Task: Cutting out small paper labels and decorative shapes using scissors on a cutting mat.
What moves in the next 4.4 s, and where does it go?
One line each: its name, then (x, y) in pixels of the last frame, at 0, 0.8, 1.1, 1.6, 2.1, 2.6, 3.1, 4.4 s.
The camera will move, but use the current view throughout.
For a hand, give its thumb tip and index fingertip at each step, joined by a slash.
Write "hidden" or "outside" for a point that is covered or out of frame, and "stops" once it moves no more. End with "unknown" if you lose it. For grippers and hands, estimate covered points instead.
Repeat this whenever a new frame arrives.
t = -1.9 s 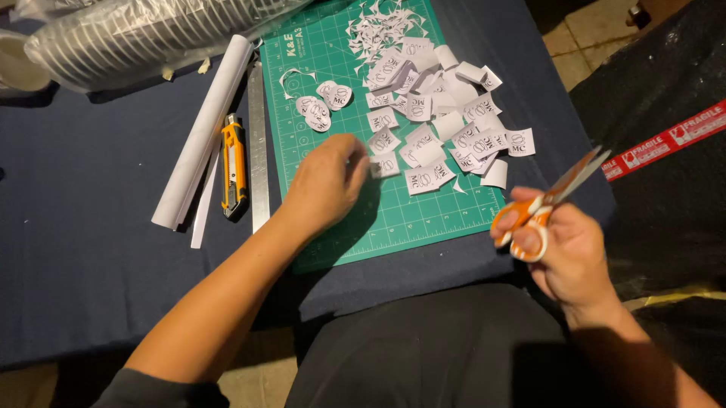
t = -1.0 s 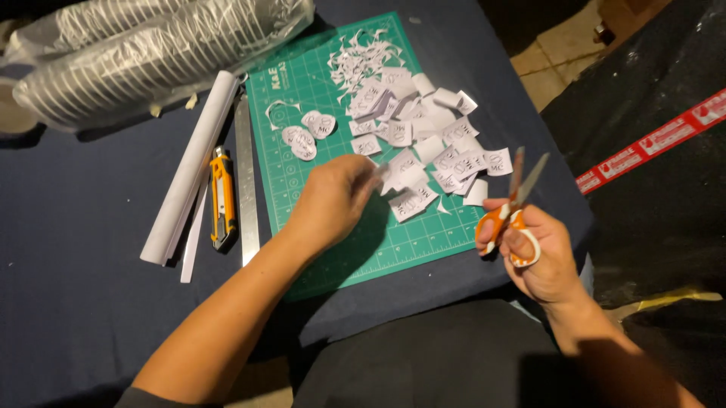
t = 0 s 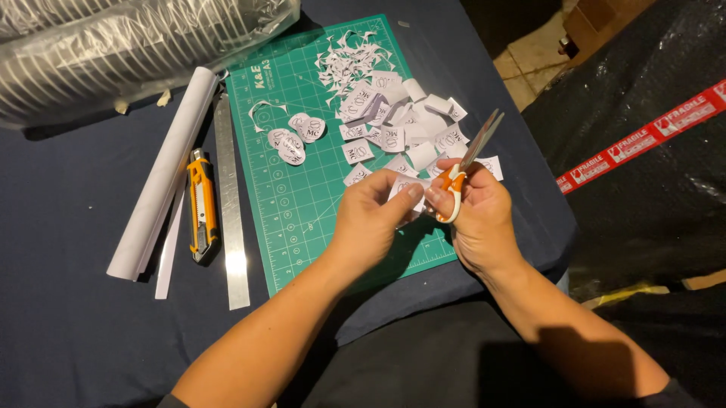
orange and white scissors: (459, 172) (430, 220) (431, 217) (432, 216) (435, 217) (433, 218) (433, 222) (434, 226)
left hand: (418, 189)/(414, 191) (406, 190)/(413, 198) (412, 192)/(420, 199) (406, 191)/(414, 194) (407, 191)/(415, 195) (404, 194)/(412, 197) (406, 196)/(412, 200) (409, 199)/(414, 207)
right hand: (426, 189)/(441, 164) (408, 240)/(412, 239) (410, 239)/(410, 238) (412, 238)/(413, 230) (416, 241)/(417, 223) (414, 242)/(414, 222) (414, 246)/(412, 227) (415, 248)/(414, 230)

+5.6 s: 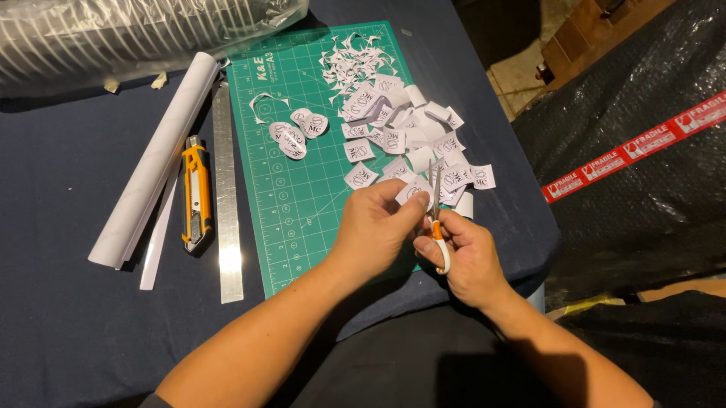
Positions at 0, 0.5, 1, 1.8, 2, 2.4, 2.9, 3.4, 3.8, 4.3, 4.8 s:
left hand: (428, 198)/(432, 209) (422, 201)/(425, 209) (421, 198)/(423, 209) (419, 202)/(416, 217) (421, 201)/(419, 215) (419, 201)/(413, 219) (418, 200)/(414, 217) (421, 205)/(417, 223) (420, 206)/(420, 221) (422, 203)/(426, 215) (422, 203)/(425, 213)

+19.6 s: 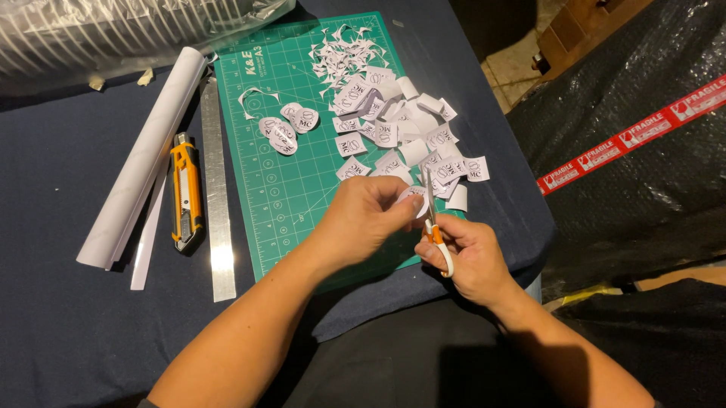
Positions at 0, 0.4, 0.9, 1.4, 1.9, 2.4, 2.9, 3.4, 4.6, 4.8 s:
orange and white scissors: (433, 224) (433, 228) (433, 232) (433, 236) (431, 235) (431, 236) (431, 238) (430, 240) (480, 202) (482, 201)
small white printed paper label: (413, 201) (412, 205) (410, 207) (408, 212) (407, 212) (407, 214) (406, 216) (404, 217) hidden hidden
left hand: (418, 201)/(418, 214) (415, 207)/(413, 222) (413, 209)/(410, 223) (408, 216)/(407, 230) (406, 213)/(406, 227) (407, 216)/(405, 229) (406, 219)/(404, 235) (406, 221)/(404, 235) (293, 136)/(276, 114) (335, 157)/(324, 140)
right hand: (418, 247)/(416, 234) (419, 251)/(416, 231) (419, 256)/(414, 234) (421, 261)/(416, 239) (422, 261)/(416, 237) (421, 259)/(415, 238) (423, 264)/(416, 242) (423, 266)/(415, 243) (464, 217)/(458, 198) (465, 216)/(459, 201)

